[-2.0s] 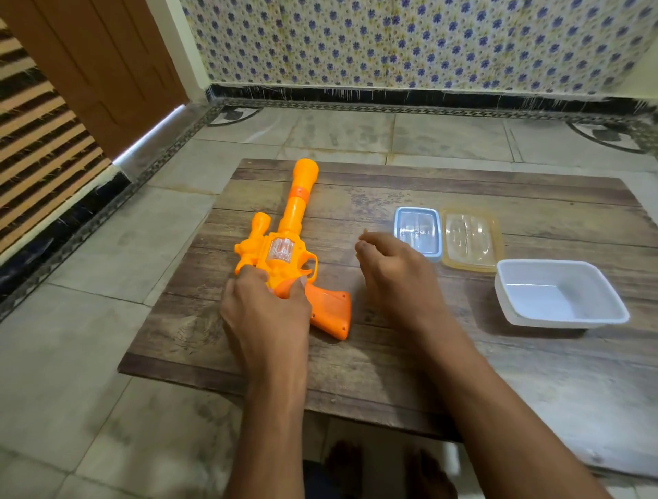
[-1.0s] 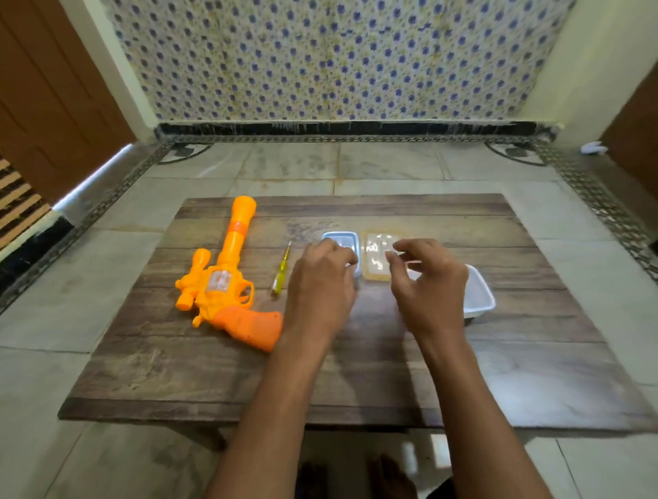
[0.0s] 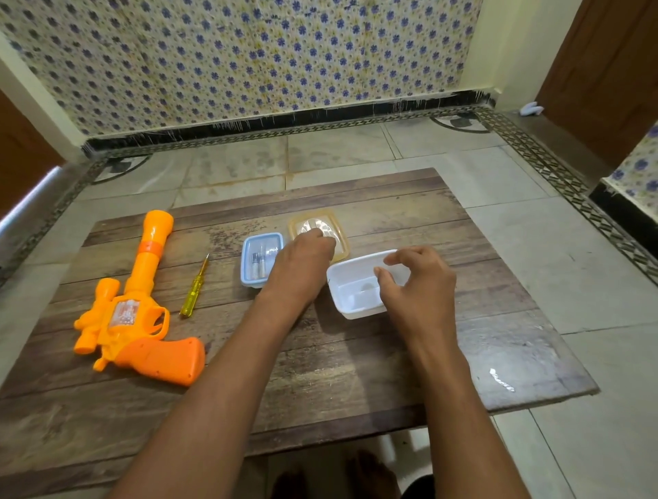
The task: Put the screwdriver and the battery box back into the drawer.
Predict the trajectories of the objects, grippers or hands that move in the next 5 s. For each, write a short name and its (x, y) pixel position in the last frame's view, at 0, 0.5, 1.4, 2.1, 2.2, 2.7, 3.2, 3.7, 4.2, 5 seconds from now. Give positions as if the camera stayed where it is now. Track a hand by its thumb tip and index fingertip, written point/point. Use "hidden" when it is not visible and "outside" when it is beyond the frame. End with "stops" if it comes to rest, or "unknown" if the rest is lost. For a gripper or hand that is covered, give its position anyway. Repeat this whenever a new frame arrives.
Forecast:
yellow screwdriver: (195, 289) (195, 289) (195, 289) (195, 289) (195, 289) (195, 289) (195, 289) (191, 265) (186, 238) hidden
clear yellow-rimmed lid: (319, 230) (335, 210) (368, 267) (365, 275) (364, 276) (366, 278) (358, 291) (338, 268) (329, 264) (303, 258)
white plastic container: (367, 285) (371, 282) (369, 288) (365, 285) (364, 286) (366, 286) (356, 297) (336, 274) (326, 270) (301, 266)
left hand: (321, 256)/(322, 260) (317, 211)/(322, 216) (331, 265)/(331, 281) (342, 279)/(332, 285) (355, 287)/(336, 277) (354, 289)/(325, 260) (312, 268)/(320, 245) (199, 282)/(200, 265) (196, 265)/(197, 265) (279, 237)/(279, 251)
right hand: (380, 267)/(387, 258) (395, 248)/(396, 241) (409, 256)/(410, 247) (404, 263)/(407, 244) (402, 262)/(407, 244) (398, 269)/(407, 249) (367, 269)/(376, 273) (350, 256)/(347, 257) (344, 250)/(342, 248) (320, 251)/(327, 252)

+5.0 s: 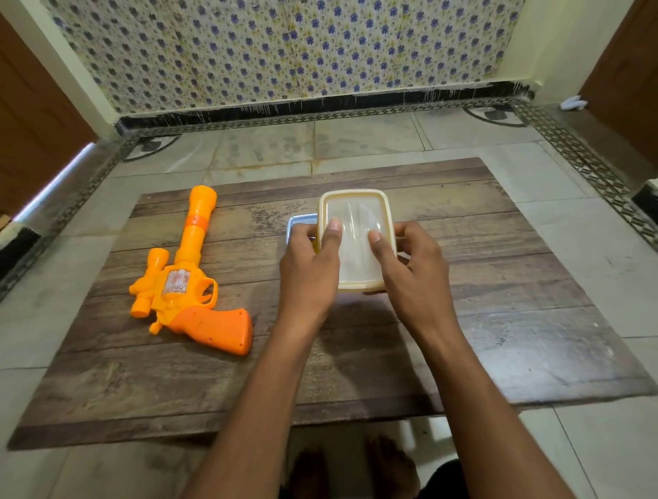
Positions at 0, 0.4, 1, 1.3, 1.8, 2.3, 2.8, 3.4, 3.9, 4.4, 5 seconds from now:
small blue-lidded battery box: (300, 223) (300, 223) (296, 180) outside hidden hidden hidden hidden hidden hidden hidden
clear yellow-rimmed lid: (356, 238) (270, 235) (238, 182) outside hidden hidden hidden hidden hidden hidden hidden
white plastic container: (356, 245) (271, 240) (240, 188) outside hidden hidden hidden hidden hidden hidden hidden
left hand: (336, 214)/(332, 229) (242, 208)/(253, 236) (204, 134)/(209, 194) outside unknown
right hand: (378, 231)/(381, 232) (344, 208)/(348, 230) (301, 177)/(324, 193) outside unknown

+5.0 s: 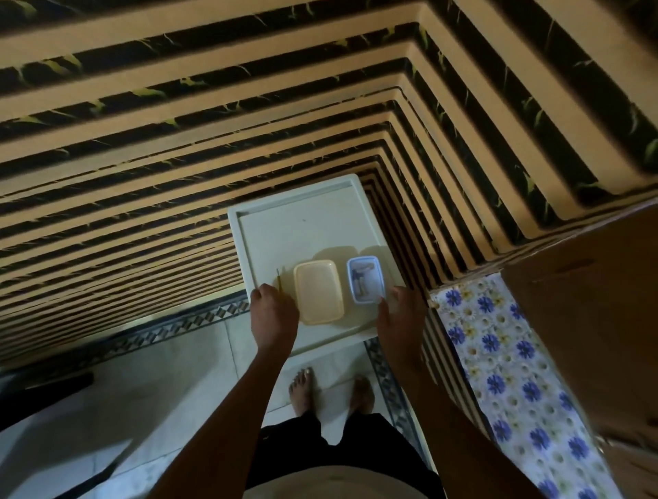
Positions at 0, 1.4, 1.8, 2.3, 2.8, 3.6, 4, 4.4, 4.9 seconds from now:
yellow screwdriver: (279, 283) (284, 299) stops
small blue-lidded battery box: (366, 280) (366, 280) (366, 280) (366, 280) (366, 280) (381, 305) (414, 368) (379, 362) (362, 331)
clear yellow-rimmed lid: (319, 291) (319, 291) (319, 291) (319, 291) (319, 291) (328, 313) (361, 397) (342, 367) (342, 368)
white plastic container: (319, 293) (319, 293) (319, 293) (319, 293) (319, 293) (328, 316) (360, 400) (342, 370) (343, 372)
ribbed drawer flap with orange handle: hidden (346, 347) (355, 388) (346, 353) (341, 352) (343, 347) stops
left hand: (280, 298)/(276, 298) (280, 350)/(270, 316) (279, 358)/(270, 321) (277, 356)/(269, 320) (278, 332)/(277, 313) (303, 321)/(300, 311) (339, 404)/(338, 388) (324, 373)/(321, 366) unknown
right hand: (383, 305)/(391, 295) (349, 408)/(342, 385) (383, 453)/(368, 437) (349, 371)/(343, 368) (363, 345)/(371, 335) (403, 313)/(398, 307) (432, 381)/(431, 373) (399, 369)/(397, 371) (371, 330)/(377, 327)

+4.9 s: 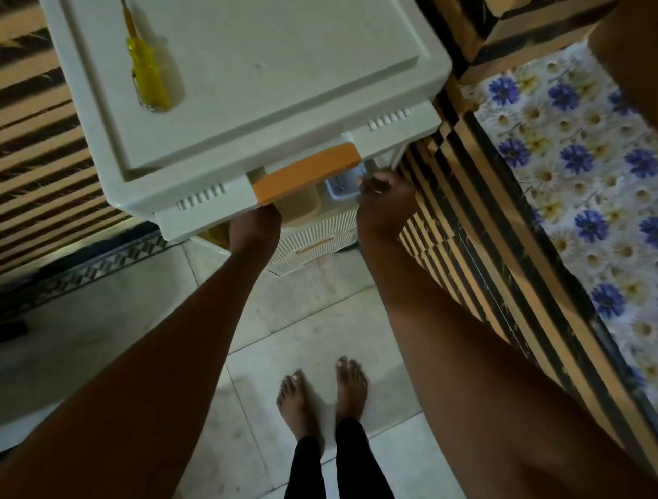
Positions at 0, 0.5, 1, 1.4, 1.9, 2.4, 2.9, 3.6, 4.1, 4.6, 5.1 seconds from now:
yellow screwdriver: (144, 64) (144, 64) (144, 64) (142, 54) (184, 85) (265, 261) (260, 248) (251, 224) (251, 224) hidden hidden
clear yellow-rimmed lid: (307, 225) (301, 215) (294, 201) (294, 201) (294, 201) (294, 201) (294, 201) (294, 201) hidden hidden hidden
white plastic container: (308, 229) (303, 218) (296, 203) hidden hidden hidden hidden hidden hidden hidden hidden
ribbed drawer flap with orange handle: (305, 172) (305, 172) (305, 172) (305, 172) (305, 172) (305, 172) (305, 172) (305, 172) (289, 180) (342, 239) (337, 252)
right hand: (360, 181)/(370, 177) (372, 181)/(383, 182) (400, 148)/(406, 132) (304, 93)/(309, 75) (315, 91)/(312, 87) (329, 113)/(332, 90) (333, 121)/(332, 92) (346, 171)/(346, 144) (297, 200)/(301, 177) (360, 308)/(371, 302) (356, 286)/(370, 321)

